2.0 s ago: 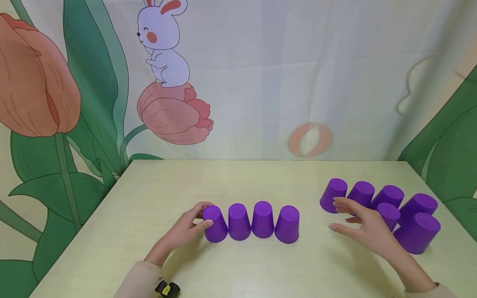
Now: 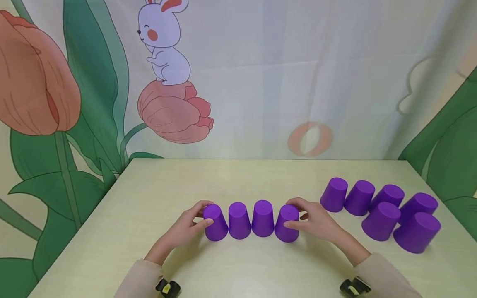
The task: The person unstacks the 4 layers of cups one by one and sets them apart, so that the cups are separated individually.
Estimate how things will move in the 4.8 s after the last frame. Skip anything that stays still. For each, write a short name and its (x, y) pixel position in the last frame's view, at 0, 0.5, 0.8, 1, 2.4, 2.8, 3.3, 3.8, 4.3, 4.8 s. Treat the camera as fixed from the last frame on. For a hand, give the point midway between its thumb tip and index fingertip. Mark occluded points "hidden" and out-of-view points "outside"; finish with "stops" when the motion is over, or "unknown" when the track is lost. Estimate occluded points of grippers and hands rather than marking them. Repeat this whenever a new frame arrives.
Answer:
purple plastic cup: (287, 223) (292, 223) (300, 223) (309, 223) (352, 215) stops
right hand: (281, 210) (286, 209) (294, 209) (302, 207) (344, 197) (345, 196) (338, 194) (310, 199) (292, 199) (278, 199)

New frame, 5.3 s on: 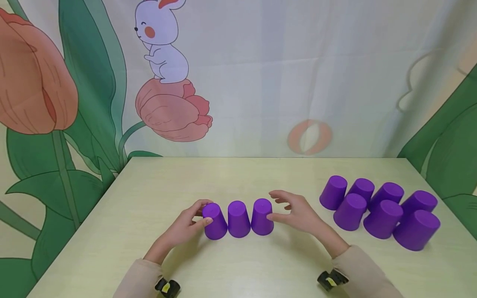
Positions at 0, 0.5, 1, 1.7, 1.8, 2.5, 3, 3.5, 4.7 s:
purple plastic cup: (262, 217) (262, 217) (263, 218) (279, 219) (282, 219) (308, 216) (323, 210) stops
right hand: (266, 201) (259, 204) (260, 204) (275, 204) (279, 204) (304, 201) (317, 195) (322, 194) (275, 194)

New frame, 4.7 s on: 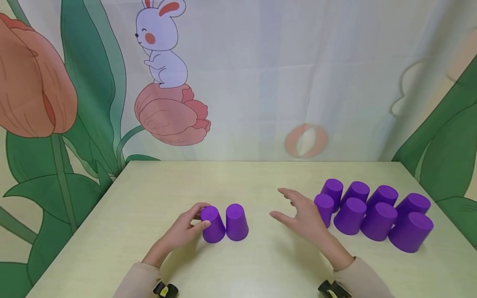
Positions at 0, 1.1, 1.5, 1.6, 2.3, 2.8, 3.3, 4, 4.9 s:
purple plastic cup: (236, 222) (236, 222) (237, 222) (238, 223) (252, 227) (267, 231) (287, 235) (317, 241) (364, 242)
right hand: (272, 197) (236, 206) (235, 210) (236, 210) (251, 214) (266, 217) (285, 220) (314, 225) (361, 227)

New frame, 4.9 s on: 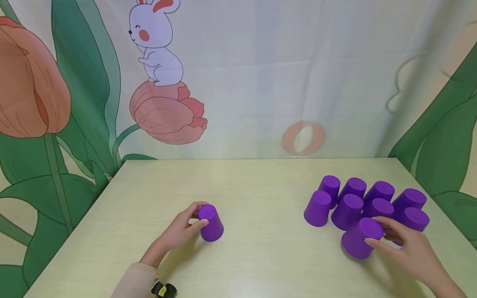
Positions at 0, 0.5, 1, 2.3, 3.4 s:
purple plastic cup: (361, 238) (388, 241) (392, 242) (391, 243) hidden
purple plastic cup: (211, 223) (211, 223) (212, 222) (279, 219) hidden
left hand: (212, 207) (212, 208) (213, 206) (276, 206) unknown
right hand: (358, 223) (381, 226) (385, 227) (386, 228) unknown

